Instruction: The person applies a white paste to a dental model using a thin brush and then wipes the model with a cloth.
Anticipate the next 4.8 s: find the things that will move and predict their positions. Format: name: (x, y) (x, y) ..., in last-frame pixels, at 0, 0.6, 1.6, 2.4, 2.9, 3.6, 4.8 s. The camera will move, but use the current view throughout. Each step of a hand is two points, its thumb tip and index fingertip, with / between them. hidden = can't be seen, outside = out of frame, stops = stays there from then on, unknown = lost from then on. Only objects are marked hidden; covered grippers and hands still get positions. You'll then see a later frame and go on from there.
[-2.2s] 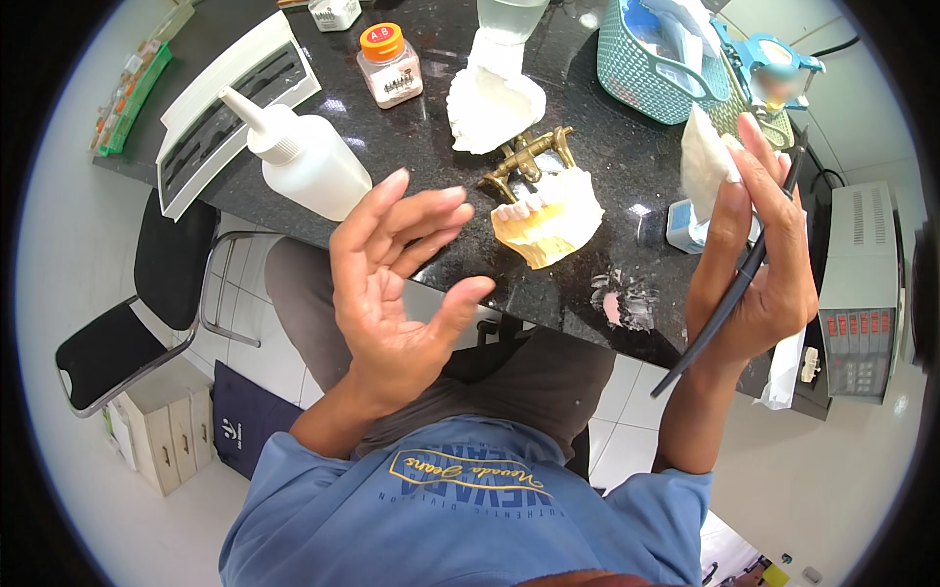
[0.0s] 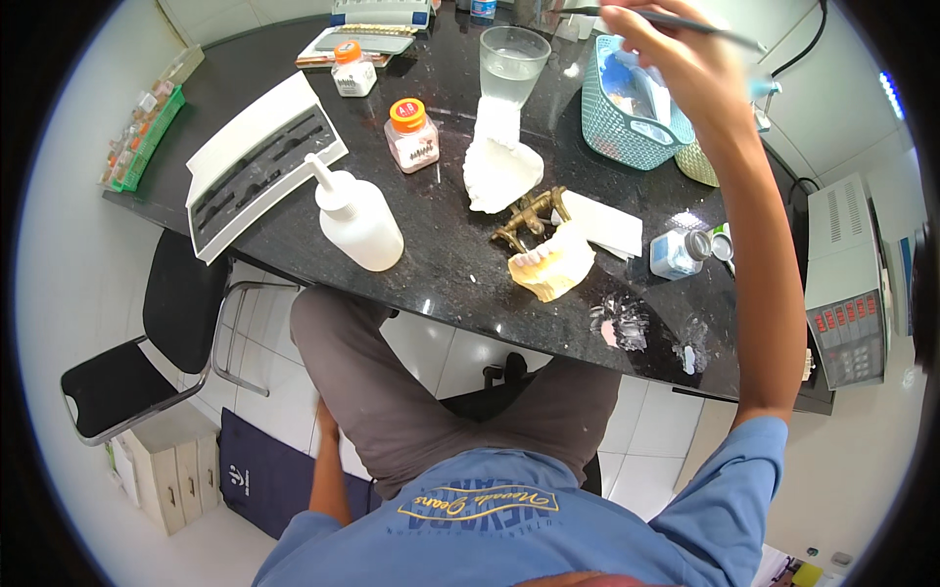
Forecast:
thin dark-handled brush: (668, 21) hidden (687, 358) (596, 315) (592, 311) (651, 405) (675, 458)
yellow and white dental model on brass hinge: (529, 223) (529, 223) (529, 223) (529, 223) (550, 221) (598, 289) (633, 389)
left hand: (335, 394)/(323, 389) (392, 447)/(387, 434) (386, 459)/(382, 447) (503, 331)/(438, 250) (450, 254)/(455, 219) (479, 231)/(541, 177) (613, 432)/(612, 290)
right hand: (608, 12)/(605, 14) (568, 71)/(578, 75) (662, 326)/(675, 301) (525, 288)/(603, 215) (542, 278)/(598, 230) (600, 362)/(666, 292) (608, 439)/(676, 345)

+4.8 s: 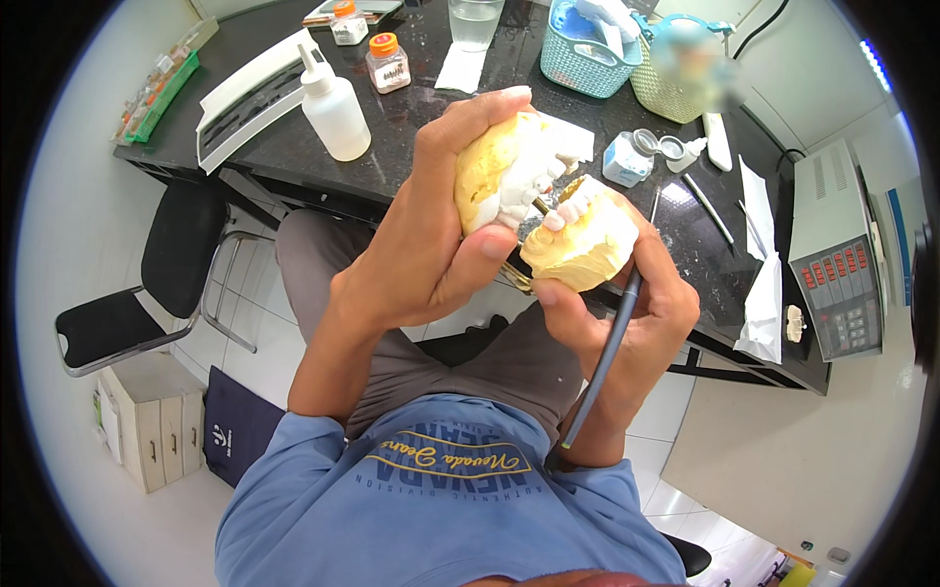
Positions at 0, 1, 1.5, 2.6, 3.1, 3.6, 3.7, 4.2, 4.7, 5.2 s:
thin dark-handled brush: (623, 316) (621, 311) (589, 277) (580, 322) (705, 237) outside outside (510, 58) (547, 207) (540, 300)
yellow and white dental model on brass hinge: (546, 205) (542, 211) (520, 189) (501, 213) (461, 208) (388, 232) (385, 237) (358, 236) (393, 255) (459, 316)
left hand: (522, 237)/(502, 99) (516, 284)/(497, 99) (583, 294)/(448, 118) (539, 281)/(466, 126) (504, 277)/(429, 127) (399, 316)/(373, 178) (401, 317)/(370, 181) (394, 307)/(335, 180) (402, 337)/(373, 187) (397, 359)/(464, 230)
right hand: (533, 276)/(601, 187) (523, 283)/(597, 188) (500, 250)/(588, 180) (504, 287)/(573, 225) (728, 187)/(702, 147) outside outside (478, 62)/(484, 56) (468, 186)/(476, 143) (474, 390)/(481, 235)

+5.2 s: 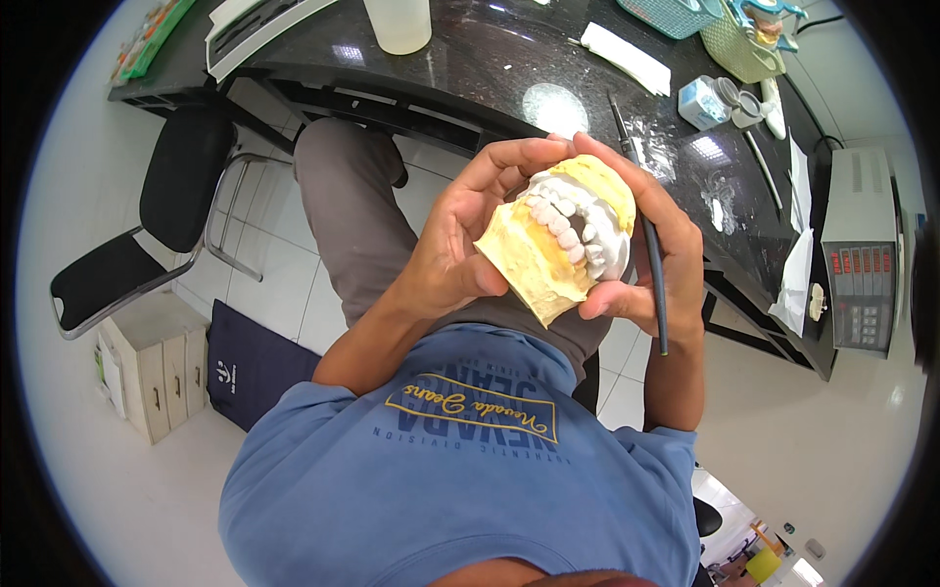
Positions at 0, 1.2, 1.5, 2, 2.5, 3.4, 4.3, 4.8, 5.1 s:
thin dark-handled brush: (649, 227) (695, 288) (698, 313) (644, 361) (759, 246) (720, 203) (722, 203) (675, 211) (649, 222)
yellow and white dental model on brass hinge: (562, 235) (590, 226) (603, 229) (616, 270) (605, 277) (596, 278) (609, 275) (604, 273) (602, 272)
left hand: (497, 283)/(552, 140) (508, 251)/(560, 162) (490, 229)/(577, 164) (492, 168)/(597, 167) (520, 165)/(610, 190) (523, 159)/(608, 192) (524, 161)/(612, 188) (531, 160)/(613, 188) (539, 155)/(614, 189)
right hand: (561, 323)/(584, 146) (569, 303)/(682, 151) (580, 279)/(713, 166) (577, 349)/(720, 297) (750, 198)/(741, 170) (680, 182)/(688, 180) (689, 192)/(701, 181) (661, 239)/(683, 209) (644, 241)/(662, 217)

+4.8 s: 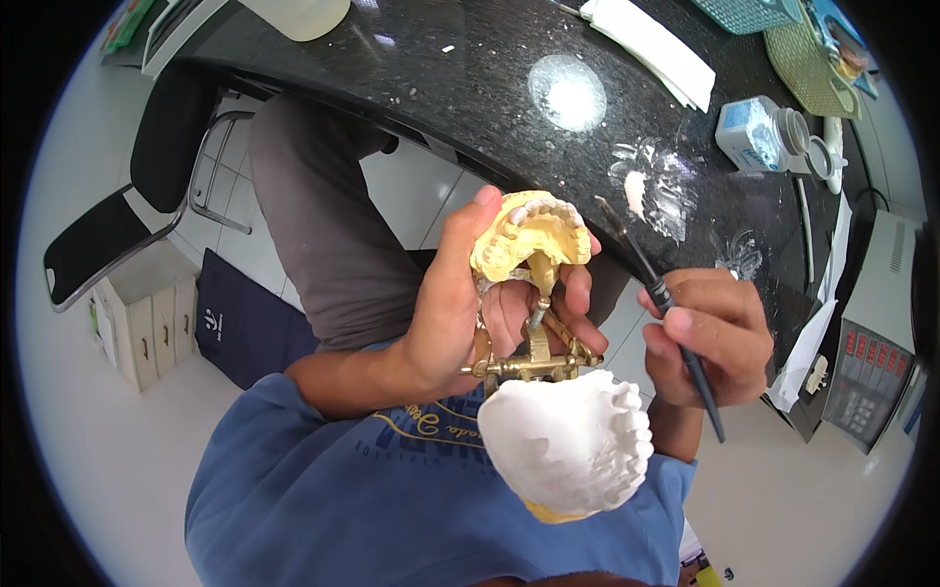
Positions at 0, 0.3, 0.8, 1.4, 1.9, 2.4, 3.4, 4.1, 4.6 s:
thin dark-handled brush: (667, 308) (623, 314) (617, 309) (622, 307) (622, 307) (632, 316) hidden (834, 249) (755, 273)
yellow and white dental model on brass hinge: (543, 362) (539, 364) (547, 365) (547, 365) (546, 366) (539, 368) (441, 328) (484, 350) (485, 354)
left hand: (480, 185)/(592, 242) (490, 181)/(592, 244) (483, 182)/(593, 240) (481, 182)/(595, 240) (479, 182)/(596, 241) (489, 184)/(593, 248) (422, 171)/(515, 233) (475, 162)/(593, 237) (476, 179)/(591, 229)
right hand: (634, 337)/(676, 316) (611, 332)/(641, 320) (595, 322)/(631, 313) (601, 328)/(639, 312) (597, 327)/(635, 313) (609, 337)/(655, 317) unknown

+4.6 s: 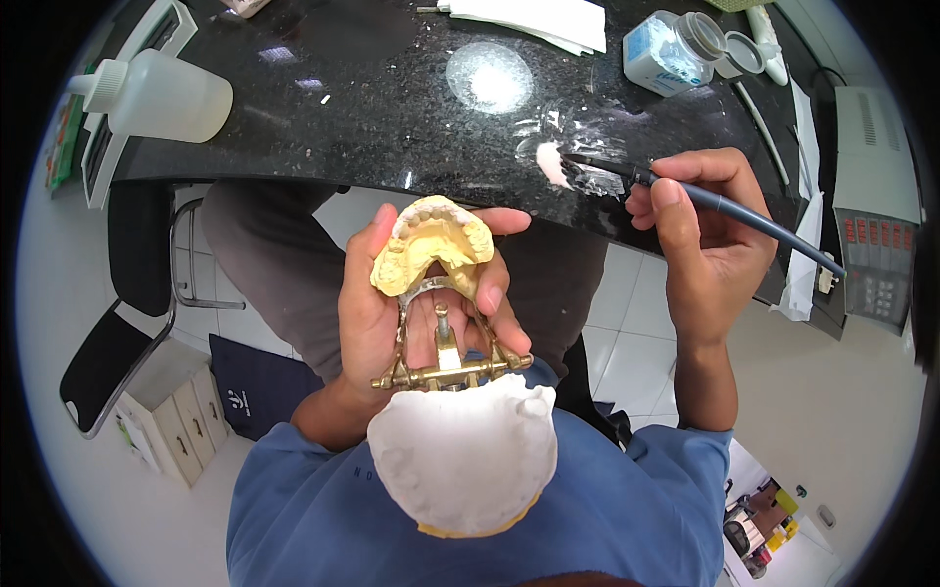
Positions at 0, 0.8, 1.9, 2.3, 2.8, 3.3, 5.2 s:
thin dark-handled brush: (708, 200) (705, 203) (519, 297) (526, 296) stops
left hand: (392, 210)/(519, 216) (377, 208)/(514, 213) (368, 212)/(498, 230) stops
right hand: (656, 184)/(661, 167) (655, 181)/(659, 167) (511, 300)/(516, 293) (510, 305)/(517, 289) (519, 297)/(522, 293) (513, 302)/(514, 292) (515, 302)/(520, 286)

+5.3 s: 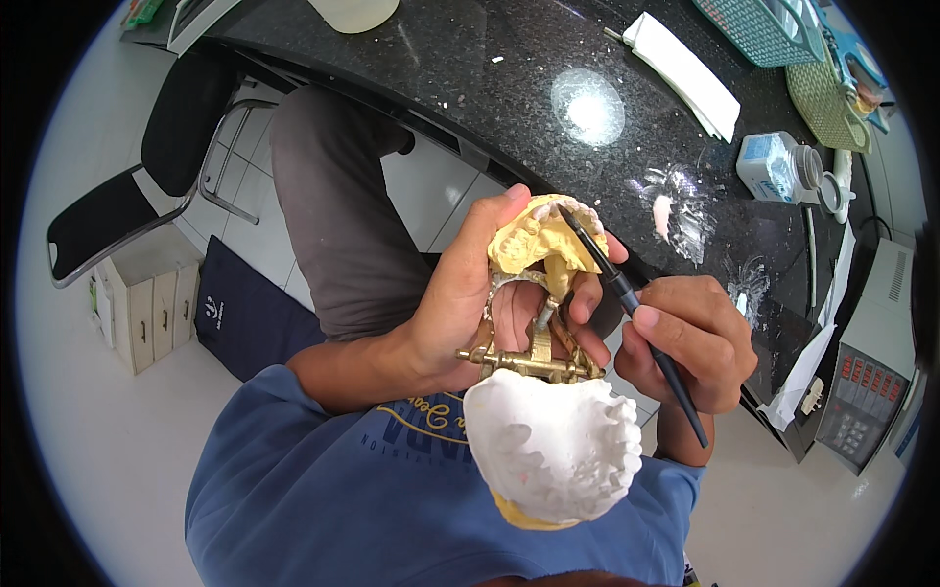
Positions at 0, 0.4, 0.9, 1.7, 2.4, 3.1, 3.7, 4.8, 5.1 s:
thin dark-handled brush: (636, 314) (638, 314) (640, 316) (773, 305) (764, 312) (733, 322) (644, 319) stops
yellow and white dental model on brass hinge: (542, 364) (543, 364) (543, 364) (537, 366) (539, 365) (555, 365) stops
left hand: (510, 182)/(620, 256) (512, 180)/(622, 255) (511, 184)/(623, 255) (512, 181)/(619, 250) (518, 181)/(627, 248) (527, 184)/(631, 252) stops
right hand: (608, 321)/(640, 305) (617, 315)/(646, 309) (611, 319)/(645, 305) (760, 296)/(772, 267) (730, 292)/(744, 274) (723, 323)/(741, 304) (619, 320)/(654, 314) (621, 318)/(655, 312) (615, 322)/(652, 314)

